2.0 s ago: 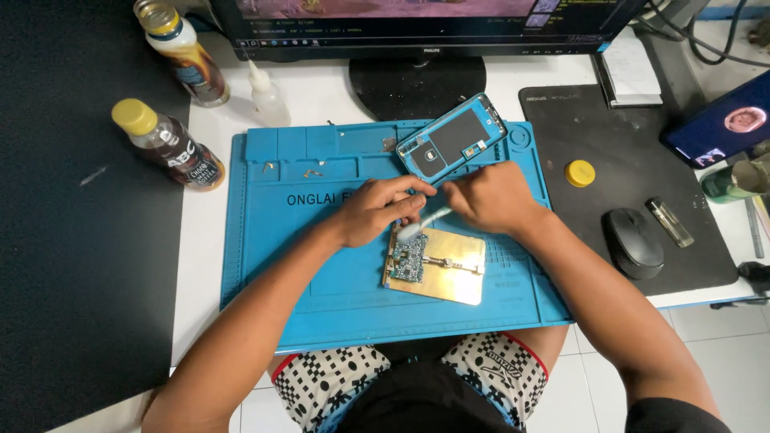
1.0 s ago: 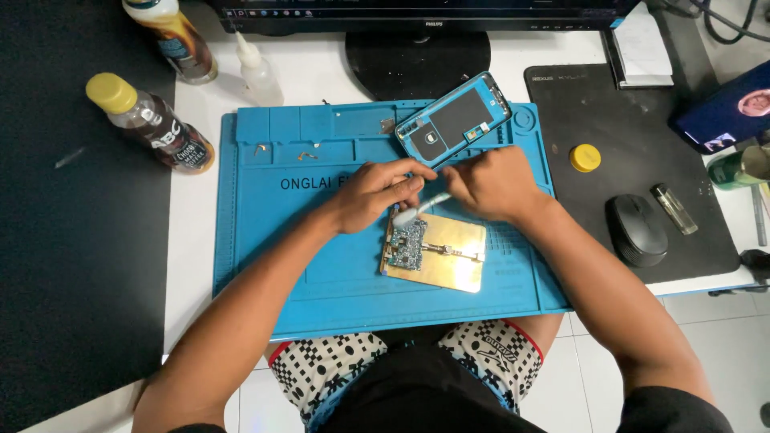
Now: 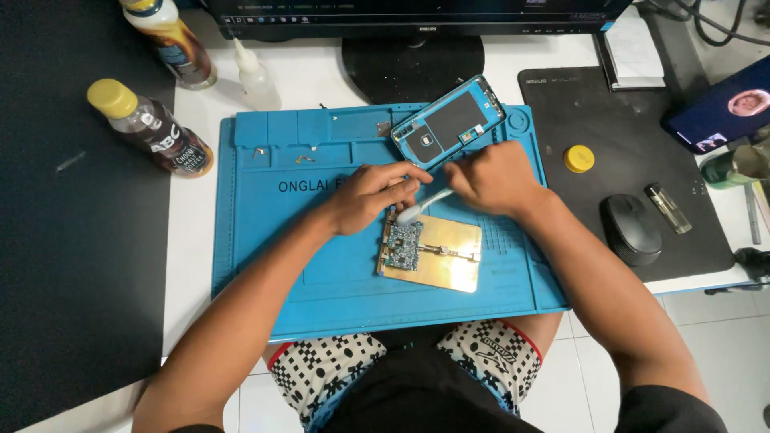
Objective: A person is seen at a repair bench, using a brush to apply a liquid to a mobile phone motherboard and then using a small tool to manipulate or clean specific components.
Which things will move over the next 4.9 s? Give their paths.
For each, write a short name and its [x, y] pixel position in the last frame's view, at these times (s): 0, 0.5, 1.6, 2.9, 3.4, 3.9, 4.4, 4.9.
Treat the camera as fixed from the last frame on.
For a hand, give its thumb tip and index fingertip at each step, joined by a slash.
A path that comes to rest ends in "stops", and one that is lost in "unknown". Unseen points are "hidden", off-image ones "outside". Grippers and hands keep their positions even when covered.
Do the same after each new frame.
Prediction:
pale green and white toothbrush: [428, 201] [423, 246] [426, 218] [424, 230] [433, 209] [417, 242] [426, 220] [429, 217]
right hand: [443, 168]/[480, 186] [425, 209]/[459, 215] [435, 185]/[470, 195] [428, 195]/[468, 206] [446, 172]/[478, 189] [422, 205]/[457, 216] [435, 183]/[470, 197] [440, 182]/[475, 195]

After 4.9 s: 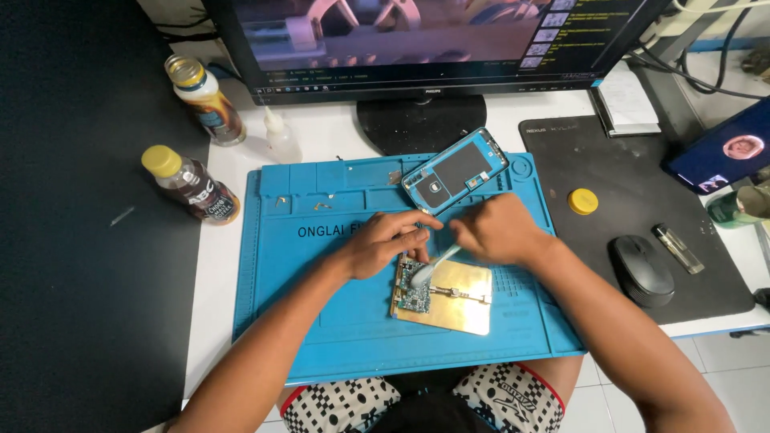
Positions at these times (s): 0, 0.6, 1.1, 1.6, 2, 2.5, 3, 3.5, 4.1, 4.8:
pale green and white toothbrush: [439, 260] [434, 263] [434, 262] [428, 278] [432, 270] [442, 249] [430, 273] [427, 279] [440, 254] [444, 256]
right hand: [449, 227]/[483, 238] [444, 231]/[479, 241] [445, 228]/[479, 240] [433, 242]/[466, 254] [440, 234]/[471, 248] [455, 217]/[488, 232] [438, 240]/[474, 249] [434, 242]/[462, 255] [448, 226]/[482, 238] [453, 225]/[487, 235]

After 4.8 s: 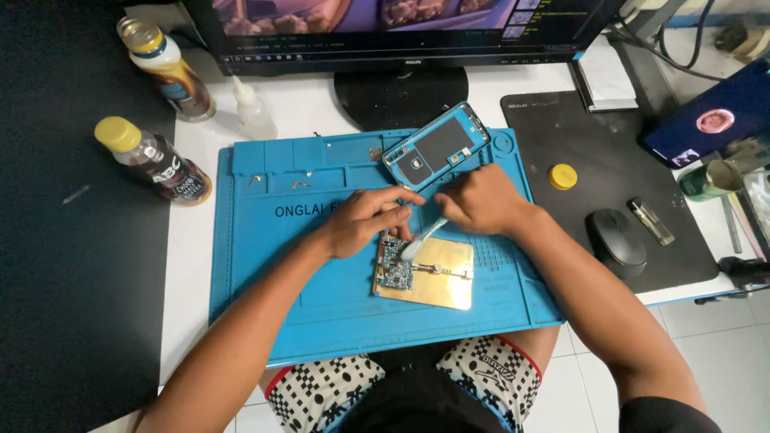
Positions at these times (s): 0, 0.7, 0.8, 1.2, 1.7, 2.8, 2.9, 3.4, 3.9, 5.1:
pale green and white toothbrush: [427, 233] [424, 225] [417, 255] [413, 272] [415, 226] [421, 230] [416, 269] [414, 263] [421, 236] [409, 253]
right hand: [436, 201]/[470, 211] [434, 194]/[466, 206] [422, 220]/[455, 227] [415, 234]/[448, 239] [429, 198]/[457, 209] [433, 239]/[455, 214] [420, 278]/[432, 252] [420, 270]/[437, 247] [431, 244]/[449, 223] [421, 253]/[448, 236]

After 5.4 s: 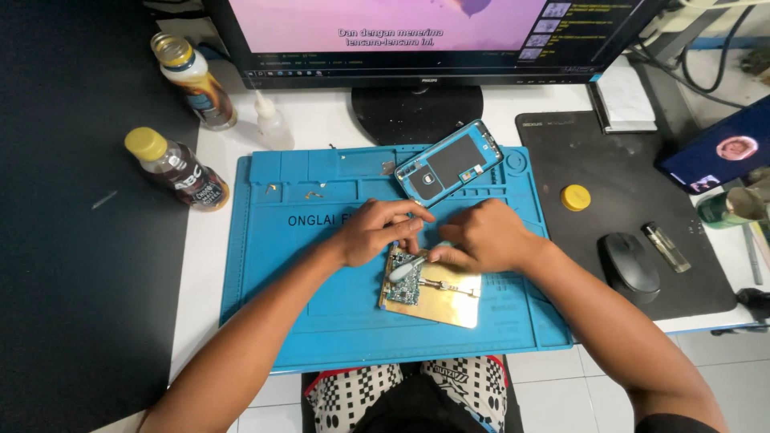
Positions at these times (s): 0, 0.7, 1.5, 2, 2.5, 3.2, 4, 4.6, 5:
pale green and white toothbrush: [419, 261] [415, 270] [416, 271] [418, 271] [414, 282] [415, 292] [418, 275] [414, 294] [417, 280]
right hand: [433, 262]/[459, 244] [424, 273]/[449, 253] [423, 270]/[445, 255] [432, 269]/[454, 253] [422, 285]/[438, 266] [423, 293]/[439, 270] [424, 274]/[446, 256] [422, 285]/[438, 267] [427, 277]/[444, 262]

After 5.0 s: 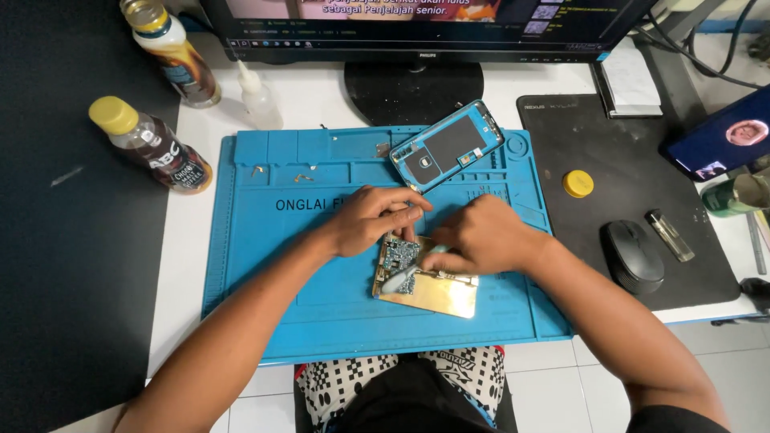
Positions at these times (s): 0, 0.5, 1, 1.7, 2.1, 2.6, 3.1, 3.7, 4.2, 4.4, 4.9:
pale green and white toothbrush: [413, 268] [430, 232] [417, 268] [424, 242] [423, 250] [415, 269] [416, 264] [430, 236] [420, 255] [424, 253] [425, 245]
right hand: [423, 265]/[441, 250] [445, 231]/[471, 218] [424, 266]/[442, 249] [435, 246]/[459, 227] [433, 251]/[455, 232] [425, 270]/[443, 249] [423, 264]/[448, 246] [440, 237]/[463, 221] [430, 254]/[450, 238] [430, 252]/[449, 238] [435, 244]/[460, 230]

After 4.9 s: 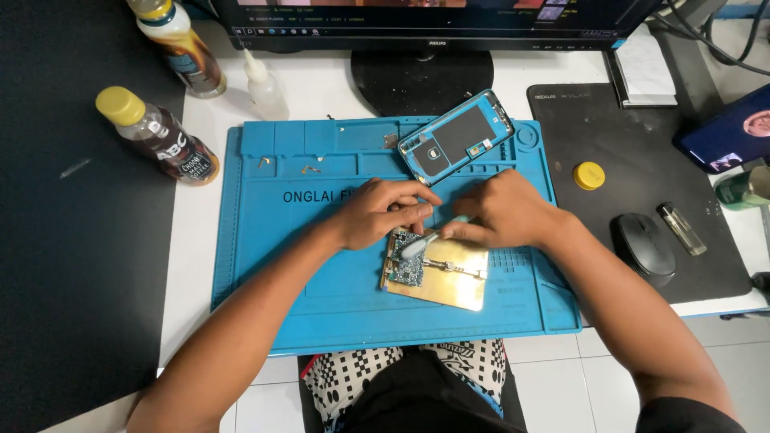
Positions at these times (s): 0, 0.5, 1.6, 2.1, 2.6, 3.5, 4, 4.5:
pale green and white toothbrush: [433, 237] [424, 260] [420, 269] [428, 247] [436, 230] [425, 270] [445, 231] [430, 254]
right hand: [444, 236]/[468, 221] [430, 259]/[452, 244] [427, 272]/[441, 249] [435, 248]/[464, 235] [446, 228]/[470, 216] [430, 269]/[450, 251] [454, 231]/[479, 215] [438, 257]/[456, 238]

